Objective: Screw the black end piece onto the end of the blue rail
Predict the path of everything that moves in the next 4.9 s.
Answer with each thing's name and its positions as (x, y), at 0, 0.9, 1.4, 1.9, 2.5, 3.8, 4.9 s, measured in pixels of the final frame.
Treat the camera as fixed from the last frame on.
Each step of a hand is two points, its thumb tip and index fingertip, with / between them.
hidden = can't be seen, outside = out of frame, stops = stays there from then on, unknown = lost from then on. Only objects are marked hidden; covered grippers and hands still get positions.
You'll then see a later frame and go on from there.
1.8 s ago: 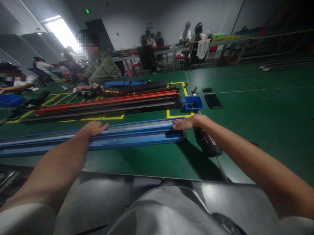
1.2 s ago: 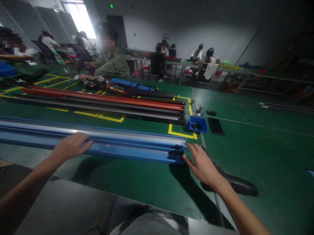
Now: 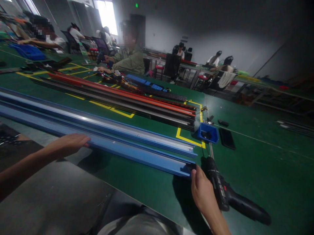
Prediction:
blue rail with silver channel: (86, 120) (86, 120) (86, 120) (86, 120) (86, 120) hidden (138, 138)
long blue rail: (86, 138) (100, 105) (108, 109) (113, 111) (121, 112) stops
left hand: (85, 144)/(88, 145) (108, 111)/(112, 112) (115, 114)/(116, 115) (118, 115)/(121, 115) (148, 123)/(146, 122) unknown
right hand: (193, 170)/(190, 166) (196, 134)/(194, 137) (191, 131)/(189, 134) (191, 131)/(190, 134) (188, 135)/(190, 136) (203, 135)/(207, 135) (208, 133)/(206, 134)

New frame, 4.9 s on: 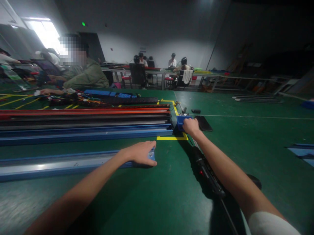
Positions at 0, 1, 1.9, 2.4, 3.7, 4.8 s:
blue rail with silver channel: (64, 164) (59, 167) (62, 167) (58, 160) (68, 156) (61, 160)
black end piece: hidden (168, 148) (166, 148) (163, 145) (152, 148) (147, 148)
left hand: (156, 166)/(154, 152) (156, 165)/(156, 150) (156, 164)/(155, 150) (151, 156)/(150, 145) (152, 157)/(151, 146) (149, 155)/(155, 143)
right hand: (186, 124)/(185, 125) (171, 146)/(172, 146) (167, 146)/(169, 147) (163, 143)/(165, 145) (149, 149)/(151, 153) (153, 158)/(154, 146)

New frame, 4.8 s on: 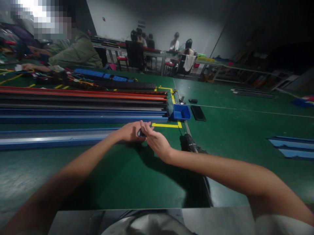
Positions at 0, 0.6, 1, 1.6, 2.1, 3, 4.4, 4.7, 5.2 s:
blue rail with silver channel: (56, 138) (49, 144) (47, 143) (54, 142) (55, 142) (50, 144) stops
black end piece: (142, 133) (146, 136) (146, 136) (146, 136) (146, 136) hidden (147, 142) stops
black cordless drill: (196, 150) (196, 150) (196, 150) (196, 150) (196, 150) (196, 150) (196, 150) (197, 160) (197, 164)
left hand: (144, 139)/(150, 128) (146, 144)/(146, 134) (146, 144)/(146, 135) (146, 144)/(147, 135) (146, 144)/(146, 135) (154, 136)/(156, 132) (152, 130)/(152, 133) (151, 132)/(149, 136) (151, 133)/(149, 138)
right hand: (147, 141)/(149, 131) (150, 136)/(151, 135) (154, 147)/(152, 140) (156, 143)/(152, 141) (155, 145)/(151, 142) (151, 134)/(154, 130) (213, 162)/(199, 146) (208, 165)/(200, 151) (212, 159)/(202, 151)

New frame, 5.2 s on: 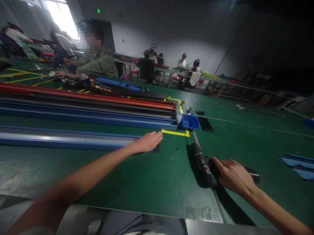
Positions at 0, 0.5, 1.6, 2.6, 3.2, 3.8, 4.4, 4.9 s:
black cordless drill: (212, 168) (214, 139) (200, 141) (198, 141) (199, 141) (201, 140) (199, 139) (196, 137)
small black screw: hidden hidden (156, 127) hidden (158, 128) (159, 128) (161, 131) (160, 138)
left hand: (162, 138)/(159, 143) (158, 127)/(157, 129) (158, 125)/(155, 126) unknown
right hand: (222, 171)/(211, 162) (208, 143)/(198, 137) (197, 152)/(187, 148) (197, 152)/(187, 149) (197, 152)/(187, 149) (196, 151)/(187, 149) (195, 146)/(189, 151) (201, 151)/(197, 155)

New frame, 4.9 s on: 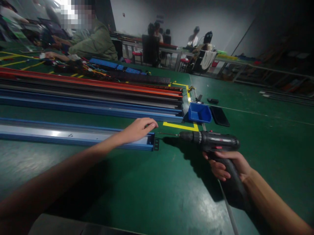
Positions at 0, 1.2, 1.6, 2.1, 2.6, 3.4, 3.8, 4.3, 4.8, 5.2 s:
black cordless drill: (219, 150) (216, 159) (215, 158) (215, 159) (215, 159) (215, 159) (217, 159) (222, 157) stops
small black screw: (160, 133) (156, 149) (155, 150) (155, 150) (155, 150) (155, 150) (155, 150) (160, 139) stops
left hand: (156, 124)/(158, 128) (157, 136)/(157, 139) (158, 135)/(156, 139) (157, 136)/(156, 139) (157, 135)/(156, 138) (157, 135)/(156, 139) (158, 135)/(161, 136) (158, 145)/(166, 137) (159, 138)/(162, 139) (160, 139)/(160, 140)
right hand: (214, 153)/(207, 158) (215, 168)/(206, 170) (215, 168)/(206, 170) (216, 169)/(207, 170) (216, 169)/(206, 170) (215, 169)/(206, 170) (217, 170)/(207, 170) (220, 165)/(210, 166) stops

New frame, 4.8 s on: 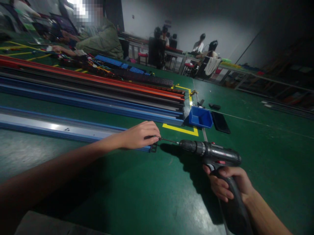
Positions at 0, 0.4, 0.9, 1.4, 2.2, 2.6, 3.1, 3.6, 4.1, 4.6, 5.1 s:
black cordless drill: (221, 163) (221, 164) (220, 164) (216, 165) (215, 167) stops
small black screw: (161, 138) (160, 139) (158, 142) (153, 150) stops
left hand: (158, 140)/(160, 141) (158, 141)/(159, 141) (157, 133)/(160, 130) (156, 137)/(155, 139) (157, 137)/(156, 139) (155, 143)/(157, 147) (153, 142)/(154, 148) stops
right hand: (219, 172)/(209, 171) (217, 172)/(207, 172) (217, 173)/(206, 172) (215, 176)/(205, 175) (214, 178)/(203, 177) (214, 177)/(201, 175) (214, 177)/(199, 174) (211, 173)/(203, 178) (210, 176)/(203, 178) (210, 175)/(202, 179) (210, 172)/(202, 179)

